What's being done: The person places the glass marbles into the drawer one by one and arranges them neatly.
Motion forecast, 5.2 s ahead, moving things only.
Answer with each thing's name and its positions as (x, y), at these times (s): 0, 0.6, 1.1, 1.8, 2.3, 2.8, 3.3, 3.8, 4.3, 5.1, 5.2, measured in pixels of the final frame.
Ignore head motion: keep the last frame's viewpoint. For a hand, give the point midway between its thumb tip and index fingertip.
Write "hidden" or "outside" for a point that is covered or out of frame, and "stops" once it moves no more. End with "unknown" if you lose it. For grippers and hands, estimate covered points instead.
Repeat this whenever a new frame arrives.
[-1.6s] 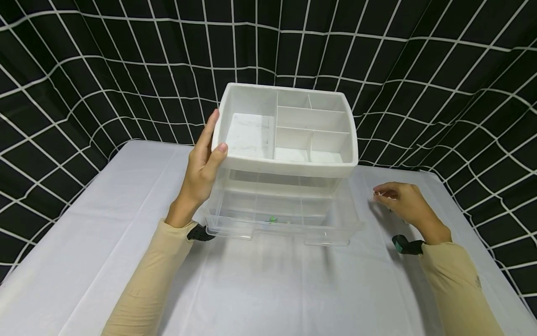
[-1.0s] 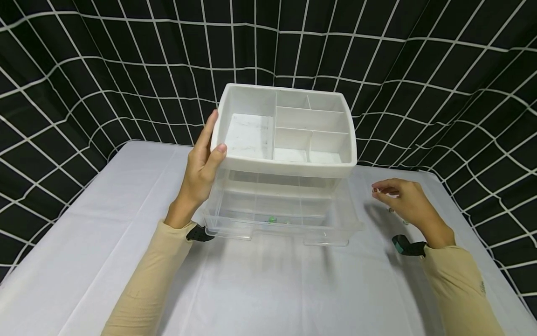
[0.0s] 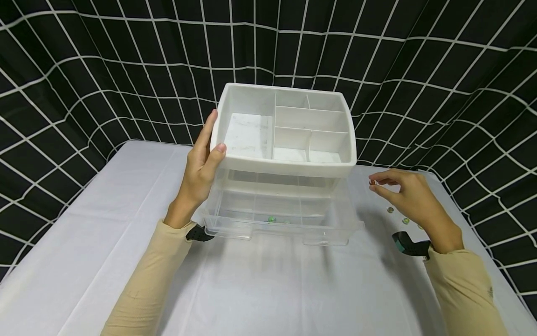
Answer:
red-orange glass marble: (373, 182) (371, 180) (371, 179) (367, 182) (359, 185) (344, 190) (325, 196) (311, 202) (304, 209) (299, 214) (295, 219)
right hand: (376, 184) (375, 182) (376, 183) (371, 187) (364, 190) (347, 193) (333, 202) (319, 208) (310, 213) (304, 219) (304, 218)

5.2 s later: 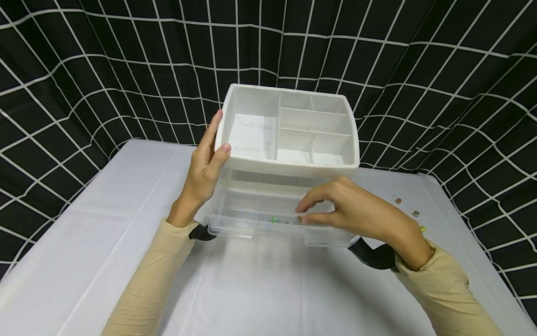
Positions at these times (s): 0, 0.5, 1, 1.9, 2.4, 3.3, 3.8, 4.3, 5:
red-orange glass marble: (299, 219) (285, 220) stops
right hand: (306, 219) (318, 212) (349, 209) (392, 212) (408, 208) (412, 208) (415, 208) (419, 211) (420, 217)

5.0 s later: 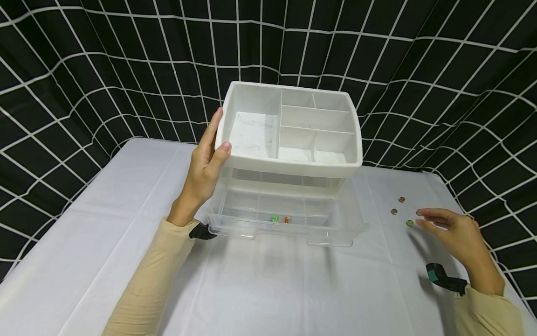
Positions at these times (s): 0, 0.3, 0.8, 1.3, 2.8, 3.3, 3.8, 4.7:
yellow glass marble: hidden hidden hidden hidden (424, 231) (421, 223) (417, 219) (408, 212)
right hand: (424, 216) (424, 219) (425, 224) (429, 227) (432, 232) (424, 224) (419, 219) (411, 210)

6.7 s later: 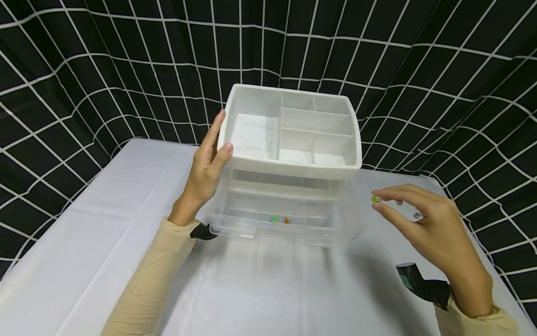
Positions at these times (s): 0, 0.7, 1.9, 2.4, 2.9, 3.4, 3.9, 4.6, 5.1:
yellow glass marble: (376, 199) (348, 197) (308, 212) (303, 216) (297, 219) (291, 222) stops
right hand: (381, 203) (352, 203) (314, 215) (307, 220) (308, 217) (336, 212) (362, 209) (380, 210) (397, 202)

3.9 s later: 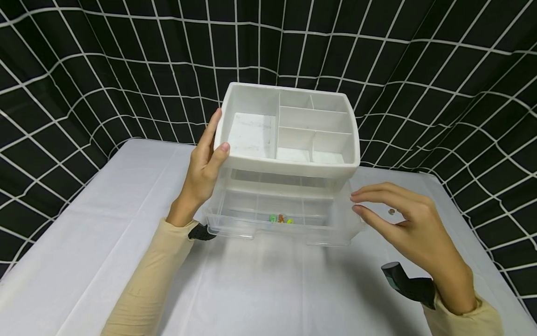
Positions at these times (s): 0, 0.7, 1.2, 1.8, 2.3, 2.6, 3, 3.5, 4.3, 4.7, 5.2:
right hand: (361, 207) (379, 208) (396, 200) (402, 200) (404, 202) (405, 206) (408, 211) (410, 216) (410, 224) stops

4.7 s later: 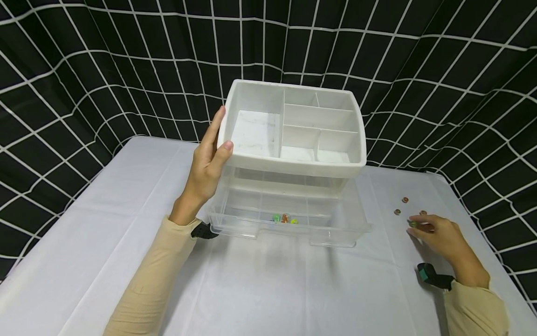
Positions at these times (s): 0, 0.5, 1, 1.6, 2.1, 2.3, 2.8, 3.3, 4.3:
pale green glass marble: (413, 224) (410, 226) (410, 226) (410, 219) (409, 216) (409, 214) (408, 211) (407, 207) (405, 203)
right hand: (415, 227) (414, 229) (413, 228) (411, 220) (410, 216) (410, 215) (409, 210) (410, 206) (406, 206)

